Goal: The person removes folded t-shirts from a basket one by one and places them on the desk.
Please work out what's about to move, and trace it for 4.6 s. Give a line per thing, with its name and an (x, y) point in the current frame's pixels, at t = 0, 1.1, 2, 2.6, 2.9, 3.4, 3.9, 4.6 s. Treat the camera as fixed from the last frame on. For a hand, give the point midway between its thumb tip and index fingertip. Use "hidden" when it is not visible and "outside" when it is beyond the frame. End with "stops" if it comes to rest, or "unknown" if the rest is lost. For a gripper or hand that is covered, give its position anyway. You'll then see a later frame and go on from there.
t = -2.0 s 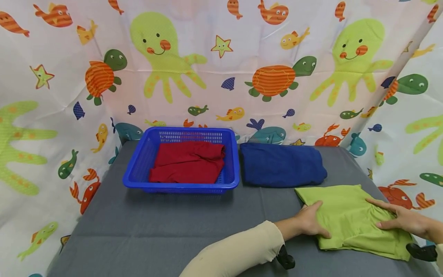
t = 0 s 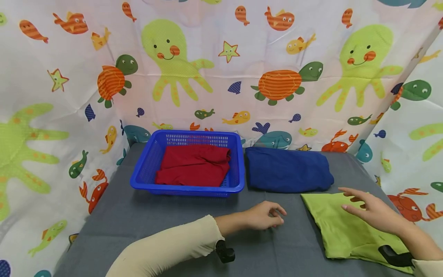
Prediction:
left hand: (286, 218) (252, 202) (190, 162) (173, 150) (173, 149) (172, 152) (170, 154) (175, 155)
right hand: (339, 197) (296, 194) (250, 182) (225, 160) (218, 152) (218, 155) (219, 156) (215, 153)

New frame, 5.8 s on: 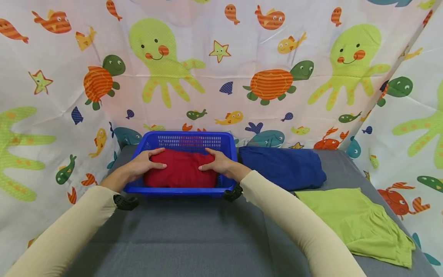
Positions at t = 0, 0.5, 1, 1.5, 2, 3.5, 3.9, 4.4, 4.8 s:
red folded t-shirt: (181, 168) (182, 165) (184, 159) (190, 158) (204, 158) (252, 180) (266, 189) (279, 201) (280, 215)
left hand: (169, 156) (166, 150) (167, 143) (171, 143) (182, 143) (227, 165) (240, 174) (253, 189) (254, 205)
right hand: (204, 157) (206, 155) (209, 148) (217, 145) (231, 141) (276, 162) (289, 170) (298, 181) (294, 195)

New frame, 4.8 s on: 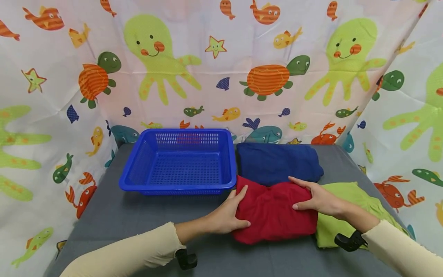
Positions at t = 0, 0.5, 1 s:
red folded t-shirt: (276, 211) (270, 221) (270, 221)
left hand: (250, 200) (241, 215) (239, 218)
right hand: (291, 190) (291, 209) (293, 208)

